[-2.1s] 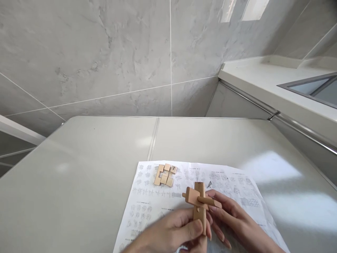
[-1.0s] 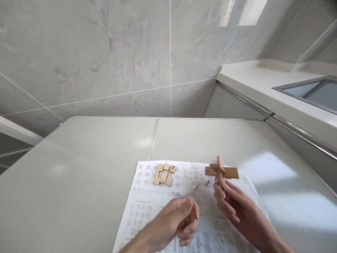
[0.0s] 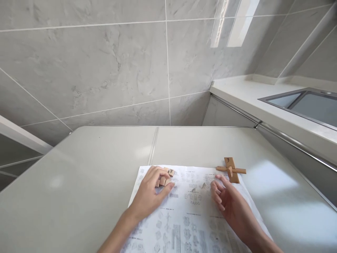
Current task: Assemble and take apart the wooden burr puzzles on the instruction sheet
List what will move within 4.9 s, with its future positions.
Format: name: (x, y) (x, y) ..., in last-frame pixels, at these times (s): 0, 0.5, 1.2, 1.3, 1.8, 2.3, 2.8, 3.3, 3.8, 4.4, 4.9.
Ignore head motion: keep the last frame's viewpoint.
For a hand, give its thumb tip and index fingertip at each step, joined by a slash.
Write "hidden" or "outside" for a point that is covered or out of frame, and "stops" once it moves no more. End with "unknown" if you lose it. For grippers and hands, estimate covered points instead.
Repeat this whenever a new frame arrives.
pale notched wooden block marked 1: (157, 182) (163, 179) (172, 197) (170, 196) (170, 201) (180, 205) (186, 217) (186, 221) (186, 223) (186, 220) (185, 219)
pale notched wooden block marked 2: (163, 179) (169, 178) (180, 197) (179, 197) (177, 189) stops
pale notched wooden block marked 3: (170, 176) (172, 174) (186, 199) (185, 198) (188, 208) (188, 206) (185, 207) (185, 211) stops
left hand: (174, 185)/(171, 182) (175, 193)/(175, 168) (187, 223)/(185, 184) (177, 218)/(177, 186) (175, 221)/(174, 188) (187, 229)/(184, 191) (193, 244)/(188, 202) (192, 247)/(189, 208) (191, 247)/(189, 207) stops
right hand: (220, 175)/(216, 180) (205, 189)/(201, 192) (194, 211)/(190, 211) (193, 214)/(187, 210) (187, 216)/(189, 217) (196, 213)/(188, 208) (194, 212)/(190, 209) (194, 211)/(190, 213) (194, 213)/(190, 214) (194, 216)/(189, 212) (194, 215)/(190, 209)

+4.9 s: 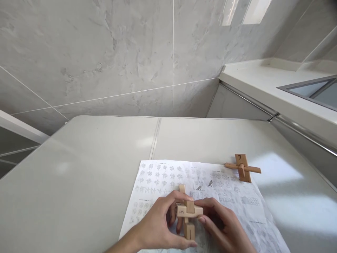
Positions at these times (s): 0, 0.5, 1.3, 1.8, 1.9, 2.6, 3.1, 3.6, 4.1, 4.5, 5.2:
pale notched wooden block marked 1: (190, 220) (170, 183) (192, 223) (191, 219) (191, 220) (222, 172) (225, 168) stops
pale notched wooden block marked 2: (182, 190) (183, 199) (198, 225) (195, 220) (196, 223) (222, 170) (224, 166) stops
pale notched wooden block marked 3: (190, 211) (168, 178) (192, 214) (190, 210) (190, 213) (222, 171) (225, 168) stops
left hand: (196, 252)/(193, 205) (180, 195)/(168, 171) (197, 249)/(199, 205) (197, 250)/(196, 203) (196, 251)/(198, 206) (192, 212)/(188, 187) (190, 208)/(192, 198) (189, 209)/(193, 208) (189, 210)/(193, 209) (189, 209)/(192, 211) (189, 208)/(188, 214)
right hand: (199, 215)/(194, 208) (191, 220)/(180, 204) (204, 232)/(196, 202) (199, 217)/(193, 214) (200, 217)/(196, 223) (222, 177)/(217, 181) (210, 189)/(207, 194) (212, 185)/(209, 191) stops

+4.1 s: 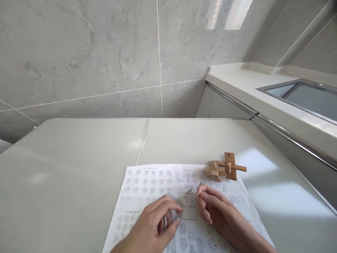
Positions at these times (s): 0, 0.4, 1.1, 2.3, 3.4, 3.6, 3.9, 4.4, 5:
left hand: (180, 221)/(183, 219) (179, 220)/(182, 222) (179, 219)/(179, 226) (179, 220)/(177, 228) (179, 220)/(176, 227) (179, 220)/(176, 228) (180, 218)/(176, 227) (173, 209)/(170, 220) (171, 209)/(168, 218)
right hand: (201, 191)/(199, 197) (201, 191)/(198, 197) (201, 192)/(198, 197) (202, 192)/(198, 198) (201, 191)/(198, 197) (201, 191)/(199, 197) (203, 191)/(204, 203) (233, 177)/(245, 201) (239, 162)/(232, 167)

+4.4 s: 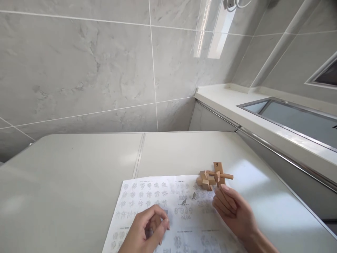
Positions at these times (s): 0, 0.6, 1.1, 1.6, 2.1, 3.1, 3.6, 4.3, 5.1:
flat brown notched slat marked 3: (219, 172) (218, 174) (224, 176) (192, 222) (167, 248) (171, 232) (167, 236) (165, 233) (154, 211)
flat brown C-notched slat marked 1: (217, 177) (217, 180) (220, 184) (193, 225) (169, 246) (172, 235) (175, 238) (174, 241) (179, 231)
flat brown slotted slat marked 2: (221, 176) (221, 177) (222, 179) (192, 220) (167, 243) (171, 232) (169, 235) (169, 237) (159, 219)
left hand: (170, 219)/(167, 233) (167, 219)/(165, 231) (168, 222)/(166, 233) outside/(171, 206) outside/(175, 212) outside/(175, 204) outside/(181, 208) (170, 236)/(182, 219) (153, 205)/(164, 215)
right hand: (221, 185)/(234, 209) (227, 172)/(222, 176) (236, 177)/(233, 193) (201, 228)/(210, 248) (182, 235)/(178, 237) (180, 223)/(178, 228) (179, 232)/(176, 229) outside/(177, 209) (180, 252)/(178, 206)

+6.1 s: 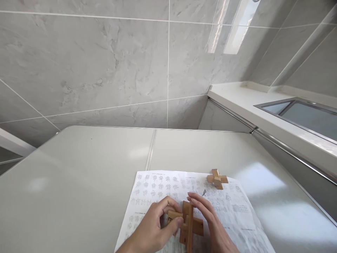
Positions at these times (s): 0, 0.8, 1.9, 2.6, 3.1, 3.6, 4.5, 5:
flat brown notched slat marked 3: (184, 222) (163, 199) (171, 226) (166, 215) (145, 189) (137, 189) stops
flat brown C-notched slat marked 1: (184, 228) (184, 228) (183, 224) (170, 211) (148, 185) (142, 183) stops
flat brown slotted slat marked 2: (190, 226) (203, 217) (193, 222) (175, 204) (151, 176) stops
left hand: (185, 216)/(180, 219) (164, 191)/(161, 199) outside/(188, 201) (178, 216)/(178, 189) (155, 183)/(154, 171) (187, 238)/(196, 210) (185, 233)/(195, 210) (185, 232)/(194, 210)
right hand: outside/(191, 201) (197, 231)/(200, 192) (190, 248)/(184, 201) (196, 225)/(189, 199) (197, 221)/(188, 204) (195, 217)/(187, 205) stops

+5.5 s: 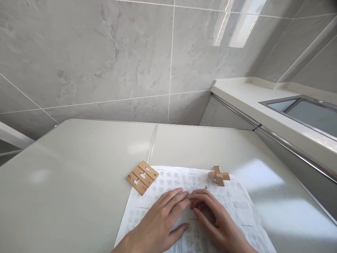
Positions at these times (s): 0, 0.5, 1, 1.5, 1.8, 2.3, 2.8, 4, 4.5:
pale notched wooden block marked 1: (219, 176) (219, 176) (218, 174) (204, 181) (190, 210) (185, 229) (186, 232) (183, 225) (189, 239)
pale notched wooden block marked 2: (219, 176) (219, 176) (219, 176) (204, 180) (192, 205) (191, 227) (192, 228) (186, 214) (193, 229)
pale notched wooden block marked 3: (219, 176) (219, 176) (218, 175) (204, 182) (188, 206) (183, 224) (182, 220) (183, 216) (184, 222)
left hand: (186, 227)/(196, 205) (185, 228)/(196, 202) (184, 228)/(194, 203) (186, 224)/(191, 198) (192, 245)/(184, 192) outside/(190, 211) outside/(188, 216) outside/(181, 215) outside/(186, 223)
right hand: (197, 206)/(189, 202) (213, 190)/(207, 181) (215, 187)/(219, 172) (211, 195)/(205, 193) (206, 221)/(201, 231) (198, 229)/(193, 225) (190, 226)/(192, 221) (192, 225)/(190, 211) (192, 237)/(188, 217)

